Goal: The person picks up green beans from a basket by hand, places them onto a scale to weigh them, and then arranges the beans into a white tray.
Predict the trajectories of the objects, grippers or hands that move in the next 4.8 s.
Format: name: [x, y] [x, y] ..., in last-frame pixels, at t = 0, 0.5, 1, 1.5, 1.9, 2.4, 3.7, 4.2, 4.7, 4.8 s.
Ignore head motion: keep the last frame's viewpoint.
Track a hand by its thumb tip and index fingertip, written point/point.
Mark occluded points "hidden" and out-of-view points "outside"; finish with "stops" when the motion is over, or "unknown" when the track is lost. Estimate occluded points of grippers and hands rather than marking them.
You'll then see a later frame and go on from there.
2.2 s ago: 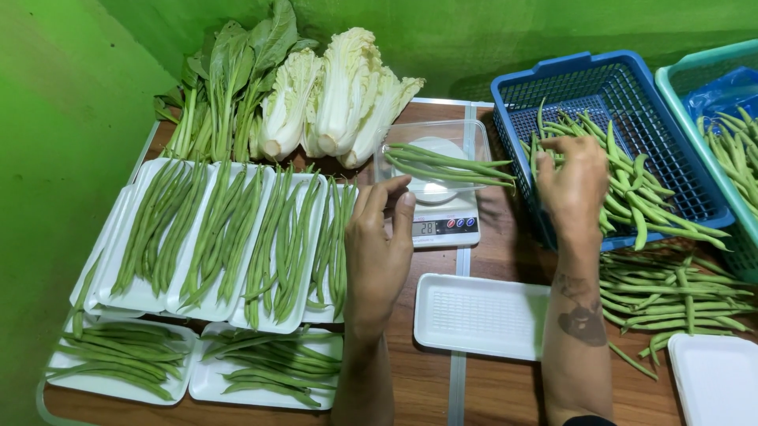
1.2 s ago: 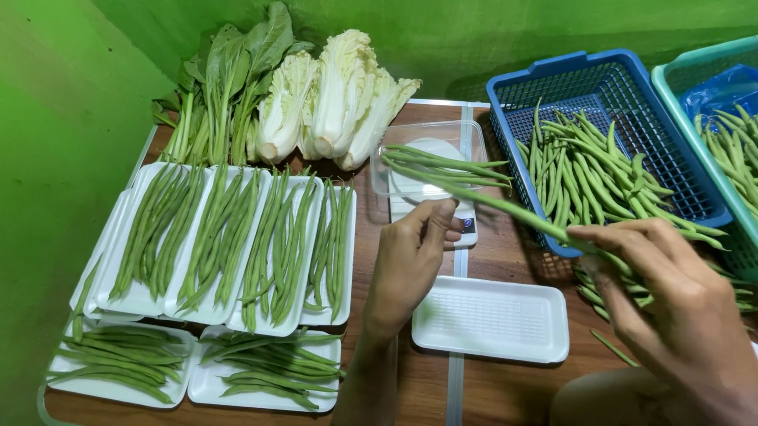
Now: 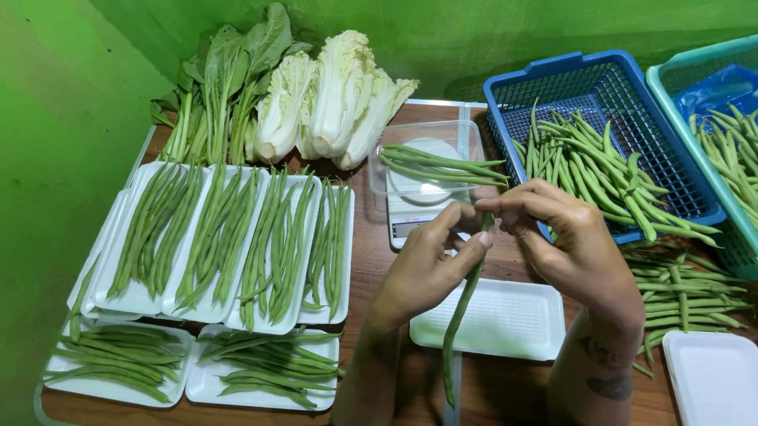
long green bean: [462, 305] [454, 310] [452, 304] [454, 305] [456, 309] [450, 292] [474, 257] [474, 247] [447, 241] [459, 215]
left hand: [490, 234]/[487, 234] [489, 233]/[492, 233] [489, 238]/[492, 235] [495, 235]/[493, 239] [492, 237]/[493, 219] [490, 242]/[490, 209] [480, 248]/[485, 196] [480, 244]/[488, 237] [466, 227]/[473, 225] [441, 221]/[447, 216]
right hand: [515, 226]/[481, 207] [490, 233]/[487, 219] [500, 230]/[490, 216] [499, 231]/[496, 224] [516, 226]/[495, 212] [511, 236]/[491, 224] [495, 261]/[492, 247] [538, 230]/[534, 216] [502, 233]/[502, 211] [534, 216]/[539, 195]

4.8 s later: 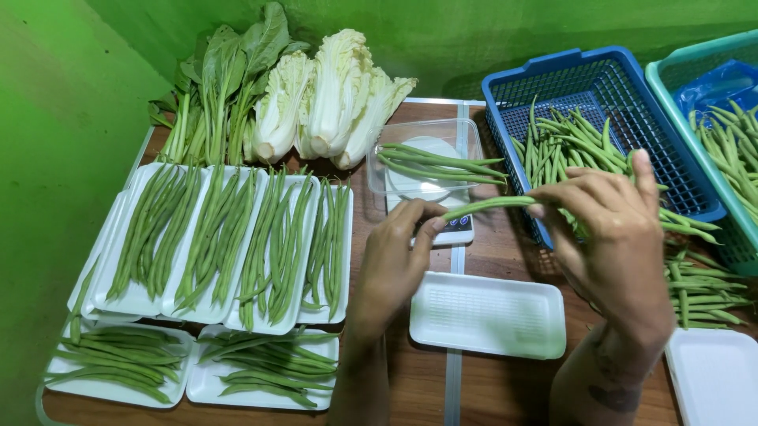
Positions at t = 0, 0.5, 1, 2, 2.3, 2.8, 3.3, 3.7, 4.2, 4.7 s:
long green bean: [456, 213] [442, 150] [455, 163] [451, 171] stops
curved green bean: hidden hidden hidden [459, 209] [448, 262] [439, 291] [526, 206] [460, 179] [439, 159] [440, 155]
left hand: [438, 219]/[445, 214] [380, 202]/[381, 186] [398, 206]/[393, 189] [431, 207]/[433, 182] [440, 205]/[452, 201] [477, 225]/[483, 224] [494, 255]/[500, 247] [415, 207]/[426, 186] [397, 202]/[383, 169] [408, 203]/[397, 170]
right hand: [532, 213]/[537, 192] [499, 162]/[501, 156] [483, 175]/[486, 169] [490, 239]/[484, 221] [459, 262]/[463, 252] [476, 213]/[481, 208] [627, 153]/[627, 164] [518, 177]/[523, 158] [484, 162]/[491, 155] [597, 185]/[604, 175]

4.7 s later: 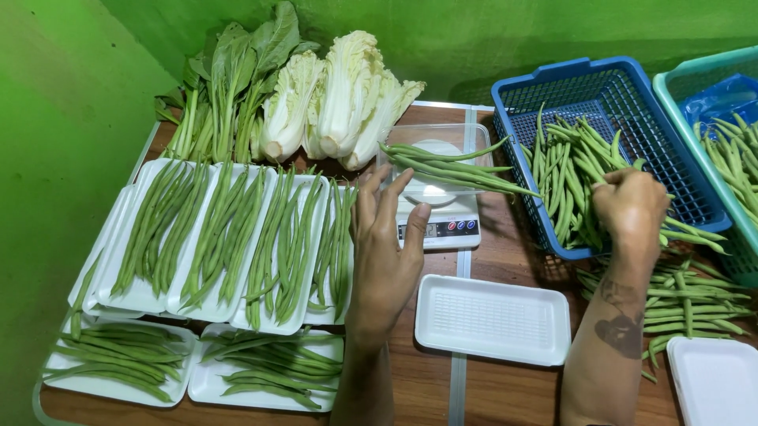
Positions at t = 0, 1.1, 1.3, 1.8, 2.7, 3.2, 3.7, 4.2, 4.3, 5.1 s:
green bean: hidden [454, 227] [464, 261] [486, 205] hidden hidden hidden hidden hidden hidden
small bunch of green beans: [445, 168] [445, 168] [445, 168] [445, 168] [445, 168] [445, 168] [445, 168] [445, 168] [445, 168] [436, 146]
white foam tray: [493, 319] [493, 319] [493, 319] [493, 319] [493, 319] [493, 319] [493, 319] [493, 319] [493, 319] [485, 297]
left hand: [423, 203]/[410, 170] [456, 207]/[457, 190] [485, 235]/[489, 226] [436, 209]/[441, 204] [427, 208]/[429, 194] [420, 210]/[422, 197] [414, 212]/[415, 199] [416, 211]/[417, 197] [418, 211]/[419, 197] [519, 326]/[508, 306]
right hand: [601, 193]/[607, 183] [476, 277]/[478, 245] [489, 230]/[491, 185] [546, 235]/[542, 217] [558, 169]/[558, 169] [604, 133]/[587, 120] [436, 141]/[437, 122] [615, 162]/[618, 146] [620, 165]/[623, 153] [432, 158]/[433, 123]

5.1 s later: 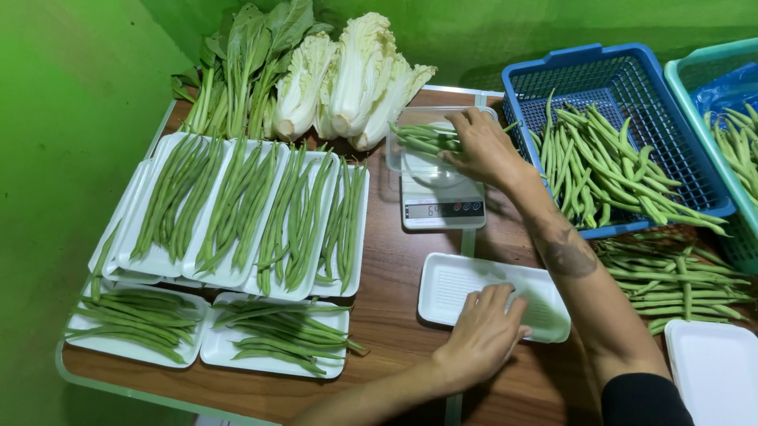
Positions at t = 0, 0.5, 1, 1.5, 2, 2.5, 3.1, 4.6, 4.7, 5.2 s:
small bunch of green beans: [450, 144] [453, 141] [487, 209] [473, 276] [485, 272] [488, 276] [485, 277] stops
white foam tray: [494, 297] [488, 286] [487, 283] [487, 281] [493, 279] [494, 277] [493, 280] stops
left hand: [526, 328]/[516, 307] [487, 319]/[490, 300] [471, 319]/[490, 297] [487, 320]/[487, 307] [487, 313]/[484, 293] [526, 304]/[510, 258] [521, 308]/[500, 261] [505, 281]/[504, 258] [505, 281]/[503, 255] [522, 308]/[507, 259]
right hand: [445, 157]/[447, 122] [450, 159]/[447, 147] [503, 224]/[474, 200] [484, 275]/[469, 264] [501, 278]/[497, 259] [512, 263]/[510, 256] [527, 297]/[523, 278] [540, 269]/[536, 268] [536, 274]/[531, 271] [542, 294]/[531, 270]

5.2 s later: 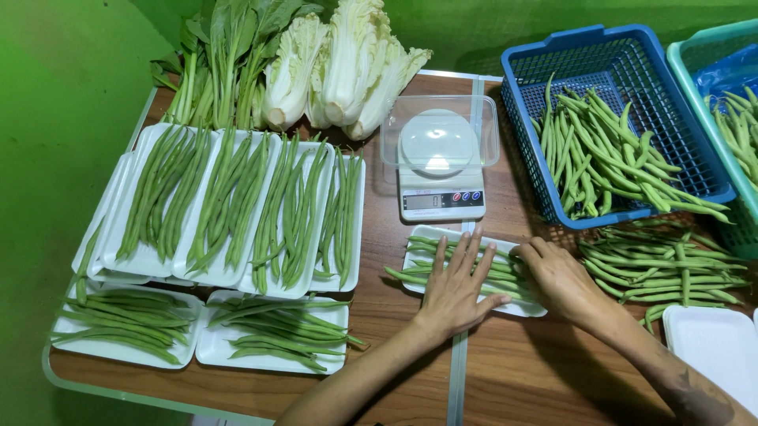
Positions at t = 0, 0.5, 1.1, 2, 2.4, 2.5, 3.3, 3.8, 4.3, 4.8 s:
small bunch of green beans: [471, 269] [468, 264] [474, 268] [221, 307] [152, 335] [153, 331] [173, 321] [168, 316] [178, 340] [178, 340]
white foam tray: [477, 271] [477, 268] [474, 271] [234, 312] [149, 347] [152, 341] [173, 330] [168, 324] [177, 345] [177, 345]
white foam tray: [714, 359] [714, 359] [714, 359] [714, 359] [714, 359] [714, 359] [714, 359] [714, 359] [714, 359] [714, 379]
left hand: [510, 294]/[495, 245] [510, 291]/[498, 245] [484, 311]/[499, 245] [3, 377]/outside [10, 400]/[39, 353] [18, 398]/[47, 352] [55, 353]/[59, 332] [45, 348]/[48, 337] [187, 212]/[165, 188] [402, 172]/[400, 142]
right hand: [530, 278]/[519, 255] [525, 291]/[524, 278] [511, 321]/[507, 245] [319, 365]/[303, 255] [198, 394]/[205, 295] [196, 388]/[206, 294] [238, 381]/[227, 301] [260, 383]/[238, 321] [556, 291]/[583, 238] [664, 355]/[726, 349]

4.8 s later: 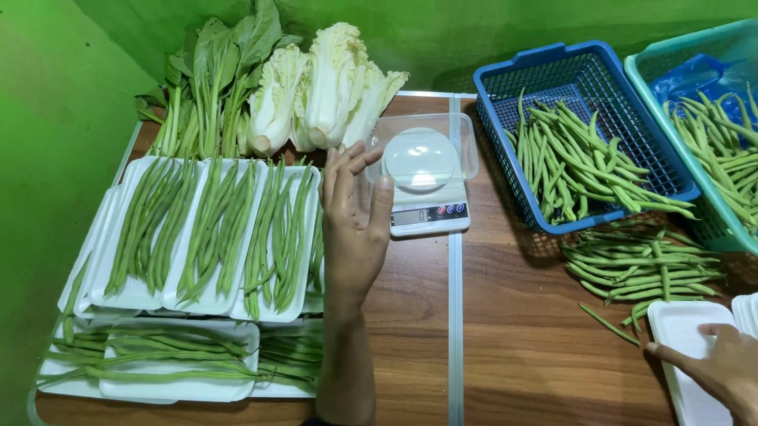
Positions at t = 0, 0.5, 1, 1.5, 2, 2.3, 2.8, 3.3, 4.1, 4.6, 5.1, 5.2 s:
white foam tray: [699, 361] [669, 327] [461, 305] [464, 308] [464, 308] [464, 308] [464, 308] [464, 308] [464, 308] [503, 320] [467, 329] [470, 331]
large bunch of green beans: [598, 163] [598, 163] [598, 163] [603, 166] [607, 158] [611, 150] [625, 117] [690, 91] [452, 253] stops
left hand: [384, 180]/[381, 153] [357, 183]/[349, 156] [345, 187]/[335, 160] [398, 193]/[390, 167] [398, 195]/[390, 170] [403, 197]/[395, 170] [379, 189]/[372, 164] [374, 182]/[364, 160] [364, 180]/[359, 161] [444, 234]/[440, 217] [455, 267]/[474, 244] [455, 259]/[460, 235]
right hand: [651, 342]/[709, 332] [628, 340]/[670, 284] [450, 292]/[449, 234] [576, 157]/[587, 154] [583, 142]/[590, 146] [581, 139]/[600, 127] [601, 130]/[605, 115] [735, 47]/[709, 61] [439, 267]/[427, 240] [498, 355]/[477, 330] [469, 352]/[465, 329] [497, 277]/[492, 262]

